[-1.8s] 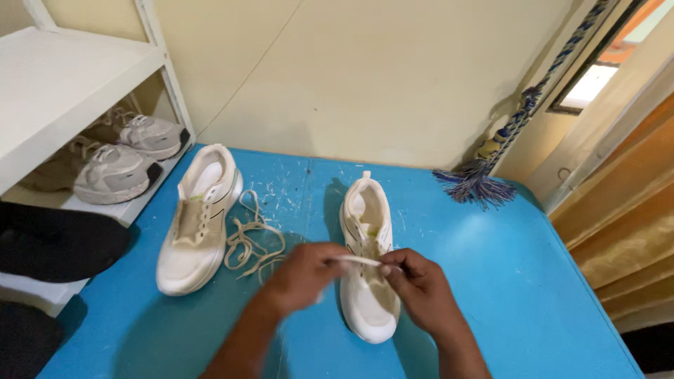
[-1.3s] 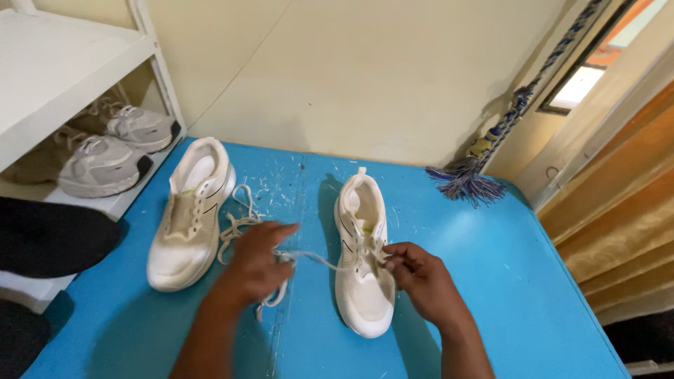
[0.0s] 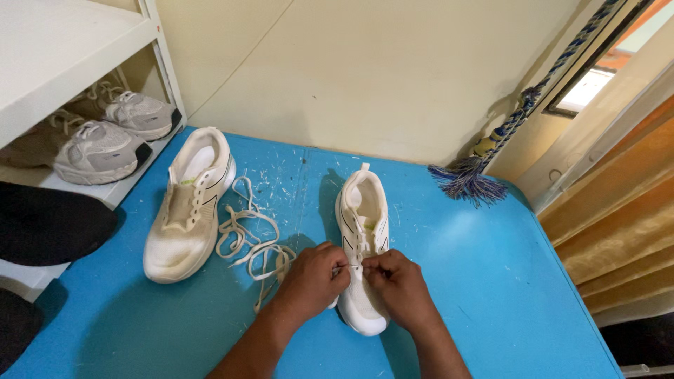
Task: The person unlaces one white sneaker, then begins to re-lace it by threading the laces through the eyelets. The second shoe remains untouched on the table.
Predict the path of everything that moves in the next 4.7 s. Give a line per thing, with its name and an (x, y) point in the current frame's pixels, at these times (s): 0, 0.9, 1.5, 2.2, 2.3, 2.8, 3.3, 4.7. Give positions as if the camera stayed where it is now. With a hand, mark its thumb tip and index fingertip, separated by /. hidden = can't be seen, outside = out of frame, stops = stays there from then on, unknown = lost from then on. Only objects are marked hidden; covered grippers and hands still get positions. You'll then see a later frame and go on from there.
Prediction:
left hand: (347, 269)/(340, 268) (362, 275)/(366, 259) (375, 273)/(376, 262) (376, 266)/(378, 256) (379, 267)/(384, 256) (380, 273)/(380, 275) (375, 272)/(376, 275) (380, 295)/(378, 260)
right hand: (368, 270)/(367, 266) (370, 269)/(372, 268) (390, 268)/(390, 270) (387, 266)/(392, 267) (381, 271)/(389, 268) (395, 268)/(392, 271) (392, 267)/(391, 271) (398, 279)/(400, 283)

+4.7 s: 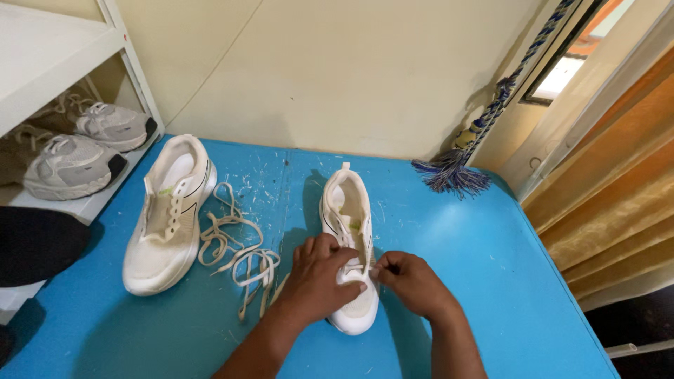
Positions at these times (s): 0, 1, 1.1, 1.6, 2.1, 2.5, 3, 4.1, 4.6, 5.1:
white shoelace: (261, 274) (265, 272) (268, 271) (349, 269) (350, 270) (343, 268) (358, 269) stops
left hand: (360, 290)/(356, 256) (349, 290)/(349, 255) (349, 290)/(350, 255) (346, 291)/(350, 255) (334, 286)/(349, 254) (314, 277)/(336, 234) (351, 290)/(342, 269) (355, 287)/(359, 251) (350, 278)/(345, 265) (344, 281)/(339, 265)
right hand: (378, 274)/(381, 278) (390, 268)/(391, 269) (391, 268)/(391, 267) (392, 264)/(393, 253) (387, 268)/(387, 257) (381, 266)/(382, 264) (398, 264)/(399, 266) (380, 270)/(378, 272) (398, 262)/(398, 260) (396, 265)/(396, 251)

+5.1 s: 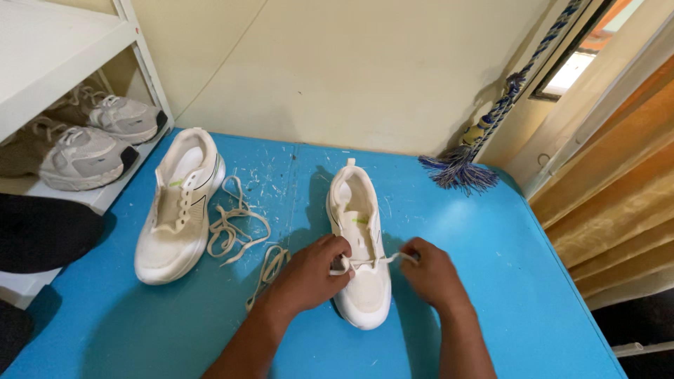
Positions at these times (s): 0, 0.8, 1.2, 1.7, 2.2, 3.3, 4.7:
white shoelace: (363, 262) (358, 264) (342, 261) (334, 268) (342, 264) (330, 239) (352, 239)
left hand: (349, 273)/(344, 257) (317, 263)/(322, 232) (263, 271)/(259, 255) (286, 234)/(282, 223) (301, 229)/(300, 218) (308, 224)/(302, 208) (330, 251)/(337, 243)
right hand: (401, 258)/(401, 245) (424, 258)/(428, 251) (435, 273)/(438, 260) (435, 229)/(434, 227) (406, 240)/(405, 235) (338, 268)/(346, 241) (382, 240)/(389, 227)

